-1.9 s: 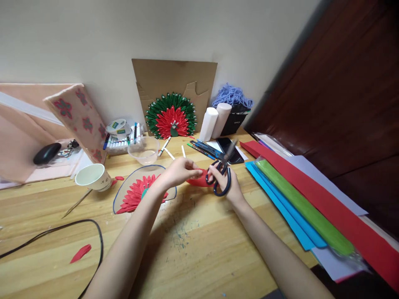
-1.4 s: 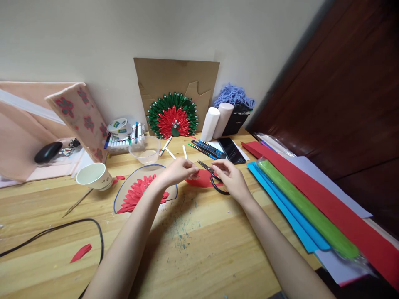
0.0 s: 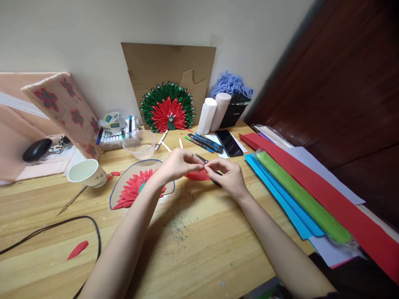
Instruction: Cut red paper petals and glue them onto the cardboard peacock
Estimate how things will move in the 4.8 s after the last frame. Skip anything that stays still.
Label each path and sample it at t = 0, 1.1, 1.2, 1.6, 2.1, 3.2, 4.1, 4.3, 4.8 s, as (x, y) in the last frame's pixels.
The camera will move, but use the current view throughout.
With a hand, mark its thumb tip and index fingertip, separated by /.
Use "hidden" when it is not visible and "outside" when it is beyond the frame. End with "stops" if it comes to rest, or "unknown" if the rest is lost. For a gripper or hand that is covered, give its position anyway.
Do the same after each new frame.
left hand: (204, 168)/(205, 167) (201, 169)/(204, 168) (201, 169)/(203, 168) (201, 167)/(201, 168) (201, 167)/(198, 170) (205, 172)/(203, 175) (202, 172)/(201, 179) (202, 170)/(201, 179) (201, 170)/(198, 177)
right hand: (206, 169)/(205, 168) (204, 169)/(203, 167) (204, 168)/(202, 167) (205, 168)/(204, 165) (207, 167)/(204, 167) (209, 170)/(206, 171) (207, 176)/(199, 174) (208, 175)/(200, 174) (204, 169)/(201, 169)

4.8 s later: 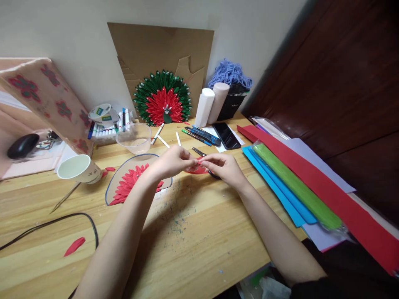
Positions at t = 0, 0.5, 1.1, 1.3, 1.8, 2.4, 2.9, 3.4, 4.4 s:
left hand: (198, 163)/(195, 171) (194, 160)/(190, 167) (205, 163)/(211, 162) (204, 162)/(209, 162) (200, 159)/(204, 159) (198, 160)/(203, 162) (202, 163)/(201, 169) (199, 162)/(199, 170) (203, 159)/(198, 169)

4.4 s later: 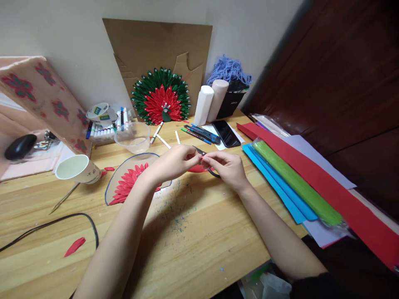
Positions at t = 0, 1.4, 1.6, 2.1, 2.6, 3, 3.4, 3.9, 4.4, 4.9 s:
red paper petal: (201, 159) (202, 156) (201, 156) (202, 151) (203, 153) (203, 156) (203, 156) (206, 156) (206, 154) (204, 158)
left hand: (202, 157)/(198, 168) (200, 158)/(200, 161) (201, 158)/(199, 158) (203, 151)/(201, 156) (201, 158)/(202, 162) (201, 159)/(201, 164) (198, 159)/(199, 163) (206, 157)/(205, 161) (210, 161)/(206, 165) (206, 163)/(202, 169)
right hand: (205, 159)/(202, 161) (208, 161)/(202, 158) (207, 160)/(203, 159) (207, 159)/(205, 157) (205, 154)/(205, 156) (204, 155)/(204, 156) (203, 157)/(204, 156) (206, 153)/(206, 155) (208, 150)/(207, 152) (204, 153)/(204, 154)

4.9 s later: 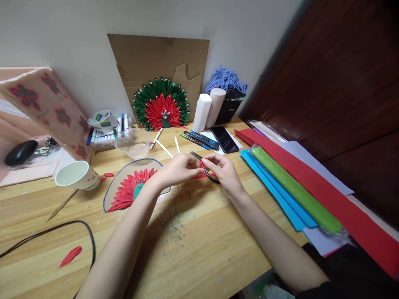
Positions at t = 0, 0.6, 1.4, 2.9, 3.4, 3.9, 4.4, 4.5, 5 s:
red paper petal: (203, 164) (205, 165) (206, 164) (155, 178) (157, 177) (156, 176) (155, 175) (155, 175) (154, 180)
left hand: (204, 169)/(201, 175) (204, 166)/(206, 173) (204, 171)/(204, 176) (76, 122)/(101, 130) (80, 123)/(102, 131) (77, 122)/(103, 131) (82, 124)/(106, 132) stops
right hand: (203, 160)/(203, 160) (207, 157)/(207, 158) (208, 156)/(208, 158) (155, 177)/(158, 178) (157, 176)/(161, 174) (156, 174)/(160, 173) (157, 175)/(159, 173) (157, 174)/(158, 173) (157, 180)/(156, 178)

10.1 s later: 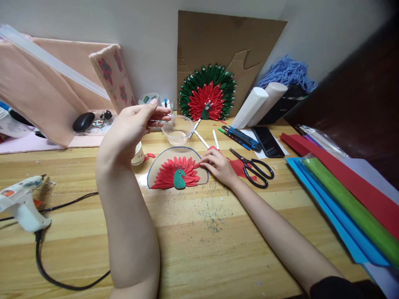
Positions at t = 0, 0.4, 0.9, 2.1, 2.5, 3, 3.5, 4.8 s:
red paper petal: (196, 166) (195, 166) (196, 166) (74, 197) (2, 230) outside outside outside
white hot glue gun: (21, 199) (21, 199) (21, 199) (21, 199) (21, 199) (30, 211) (14, 240) outside
left hand: (164, 99)/(172, 112) (161, 99)/(171, 113) (162, 101)/(171, 113) (82, 208)/(88, 200) (6, 240)/(19, 230) outside outside outside/(7, 251)
right hand: (202, 164)/(200, 165) (200, 164)/(197, 165) (200, 164)/(198, 165) (76, 212)/(82, 202) (15, 242)/(24, 235) (17, 230)/(42, 214) (31, 245)/(41, 244) (50, 247)/(64, 245)

